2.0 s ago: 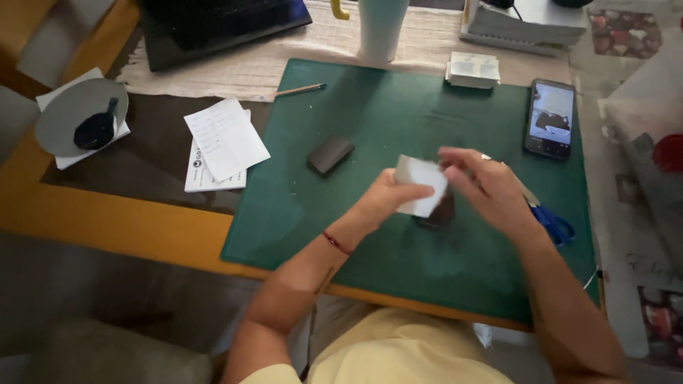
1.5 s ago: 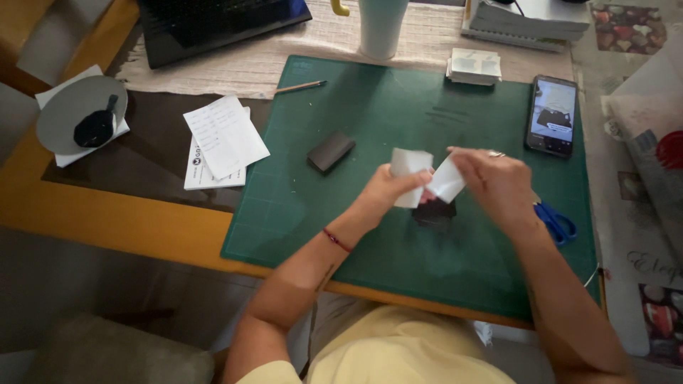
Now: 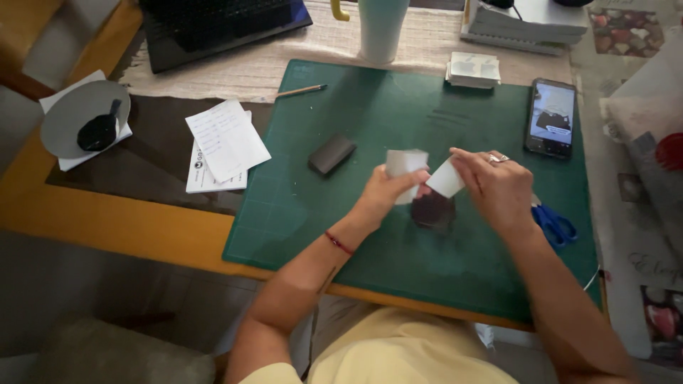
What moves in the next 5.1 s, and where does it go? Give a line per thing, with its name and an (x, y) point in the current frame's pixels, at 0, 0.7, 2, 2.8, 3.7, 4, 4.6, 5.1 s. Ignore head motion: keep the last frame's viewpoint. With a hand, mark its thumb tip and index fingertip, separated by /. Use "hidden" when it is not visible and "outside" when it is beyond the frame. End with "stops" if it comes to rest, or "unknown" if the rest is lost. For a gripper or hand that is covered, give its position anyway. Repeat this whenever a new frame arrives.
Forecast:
stack of white-backed cards: (406, 174) (409, 172) (408, 173) (388, 160) (398, 170) (393, 163) (407, 172) (423, 189)
black card with white backing: (446, 178) (434, 204) hidden hidden hidden hidden hidden hidden
black card with white backing: hidden hidden hidden hidden (447, 172) (434, 201) (432, 210) hidden
left hand: (430, 176)/(423, 172) (429, 178)/(426, 169) (432, 176)/(428, 168) (399, 157)/(406, 144) (413, 160)/(416, 161) (405, 162)/(412, 149) (427, 175)/(419, 168) (442, 194)/(433, 183)
right hand: (454, 169)/(451, 157) (446, 179)/(447, 166) (447, 176)/(447, 164) (434, 198)/(445, 196) (457, 166)/(456, 154) (422, 212)/(427, 194) (425, 207)/(432, 179) (439, 182)/(434, 171)

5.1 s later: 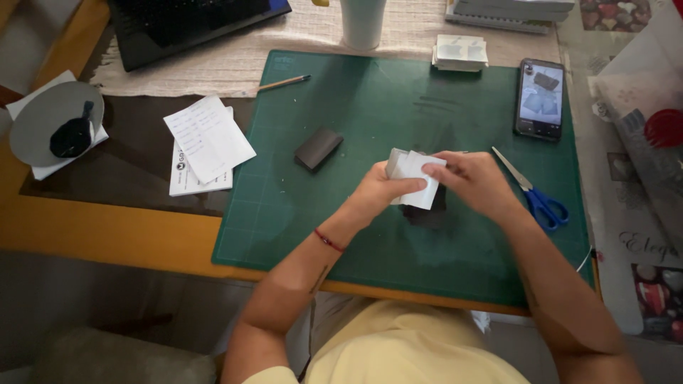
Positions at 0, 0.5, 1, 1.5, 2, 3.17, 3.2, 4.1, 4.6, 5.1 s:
stack of white-backed cards: (413, 178) (375, 150) (409, 175) (370, 151) (393, 162) (373, 154) (375, 155) (383, 159) (384, 158) (406, 168)
left hand: (432, 182)/(423, 172) (383, 142)/(391, 141) (431, 181)/(424, 170) (381, 142)/(388, 132) (408, 156)/(411, 151) (389, 139)/(394, 138) (389, 139)/(396, 138) (390, 146)/(401, 138) (396, 162)/(399, 139) (420, 176)/(418, 166)
right hand: (429, 171)/(423, 159) (421, 196)/(424, 188) (429, 173)/(436, 160) (430, 176)/(425, 171) (430, 169)/(428, 157) (420, 190)/(428, 186) (419, 196)/(428, 190) (417, 222)/(415, 165) (428, 220)/(423, 159) (432, 178)/(438, 129)

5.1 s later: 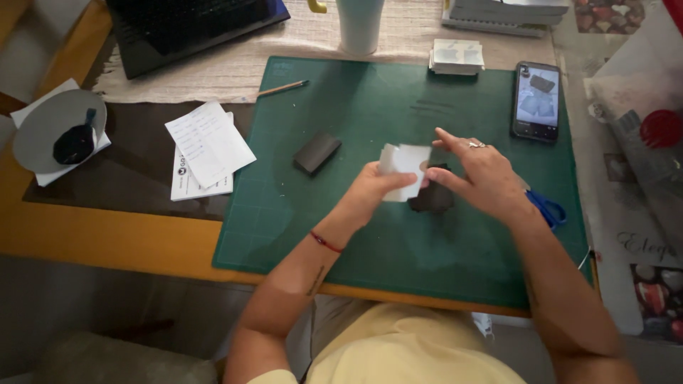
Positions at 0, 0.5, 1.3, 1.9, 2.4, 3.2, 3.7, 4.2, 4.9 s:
stack of white-backed cards: (404, 172) (404, 178) (397, 168) (410, 183) (382, 163) (411, 187) (379, 163) (405, 181) (378, 167)
left hand: (418, 180)/(416, 170) (422, 183)/(418, 176) (414, 164)/(418, 159) (433, 188)/(426, 178) (395, 158)/(401, 146) (427, 194)/(422, 186) (389, 154)/(396, 141) (422, 181)/(416, 175) (381, 145)/(395, 143)
right hand: (429, 181)/(435, 132) (428, 172)/(432, 166) (433, 173)/(430, 154) (428, 177)/(435, 178) (418, 189)/(419, 185) (424, 183)/(426, 184) (417, 198)/(419, 185) (427, 182)/(423, 159) (435, 165)/(438, 159)

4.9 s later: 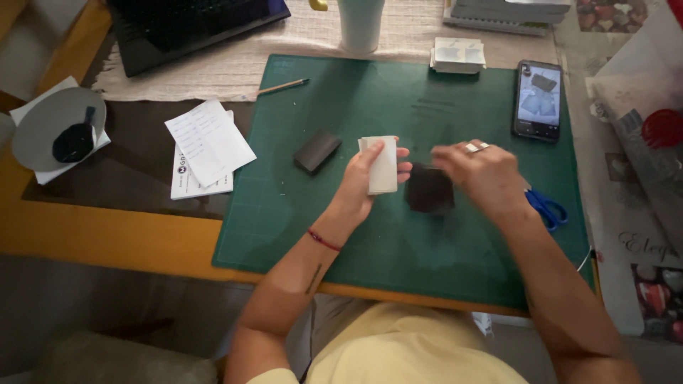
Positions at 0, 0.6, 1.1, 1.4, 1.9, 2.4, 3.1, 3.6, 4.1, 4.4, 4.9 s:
stack of white-backed cards: (379, 164) (404, 175) (391, 173) (377, 163) (396, 177) (409, 179) (418, 183) (375, 154) (381, 157) (386, 161) (395, 165)
black card with white backing: hidden hidden (432, 165) (427, 187) hidden hidden hidden hidden hidden hidden hidden
left hand: (382, 143)/(396, 141) (421, 177)/(418, 168) (409, 162)/(409, 159) (382, 151)/(386, 134) (409, 162)/(410, 158) (425, 178)/(425, 178) (431, 192)/(427, 182) (385, 153)/(393, 136) (394, 152)/(402, 140) (396, 157)/(407, 143) (415, 163)/(415, 157)
right hand: (436, 163)/(439, 157) (429, 175)/(425, 150) (441, 156)/(446, 153) (422, 187)/(426, 177) (399, 229)/(405, 150) (406, 212)/(412, 141) (429, 181)/(432, 173) (411, 201)/(419, 183) (418, 221)/(416, 158) (419, 217)/(416, 158) (418, 200)/(425, 138)

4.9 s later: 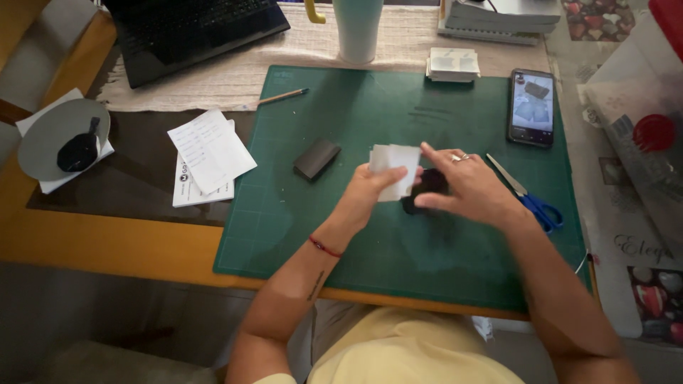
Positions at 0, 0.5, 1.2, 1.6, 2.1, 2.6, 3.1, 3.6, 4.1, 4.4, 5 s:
stack of white-backed cards: (394, 172) (399, 179) (390, 171) (413, 193) (364, 160) (377, 165) (412, 192) (367, 162) (380, 164) (382, 167) (405, 178)
left hand: (414, 169)/(413, 163) (421, 181)/(417, 178) (405, 166)/(410, 160) (434, 204)/(429, 197) (386, 146)/(386, 143) (384, 157)/(395, 146) (429, 200)/(424, 193) (381, 146)/(386, 145) (388, 158)/(398, 147) (391, 160)/(401, 149) (417, 181)/(416, 175)
right hand: (417, 206)/(423, 145) (431, 173)/(434, 168) (422, 183)/(422, 161) (419, 194)/(423, 186) (436, 176)/(422, 160) (413, 196)/(425, 175) (422, 191)/(420, 179) (418, 194)/(419, 182) (412, 222)/(415, 159) (414, 225)/(414, 159) (422, 197)/(427, 139)

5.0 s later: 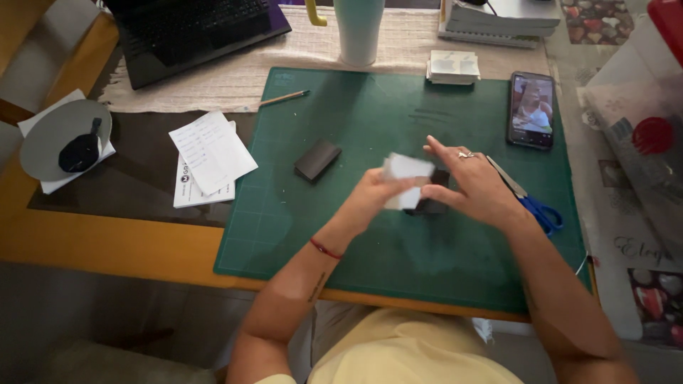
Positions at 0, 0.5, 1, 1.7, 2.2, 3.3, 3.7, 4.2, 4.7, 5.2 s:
stack of white-backed cards: (406, 180) (380, 168) (383, 167) (394, 174) (382, 167) (377, 164) (397, 172) (406, 181) (379, 165) (385, 166)
black card with white backing: hidden hidden hidden (432, 173) (425, 190) hidden hidden hidden hidden hidden
left hand: (417, 183)/(416, 177) (398, 162)/(400, 157) (390, 162)/(399, 150) (406, 169)/(412, 164) (391, 159)/(403, 149) (382, 153)/(394, 146) (406, 164)/(413, 163) (417, 178)/(419, 177) (386, 156)/(401, 147) (391, 156)/(405, 152)
right hand: (422, 198)/(427, 141) (440, 162)/(440, 151) (412, 202)/(417, 182) (441, 163)/(442, 152) (410, 205)/(415, 184) (418, 197)/(418, 182) (426, 180)/(427, 152) (434, 170)/(443, 169) (411, 207)/(419, 186) (413, 222)/(416, 173)

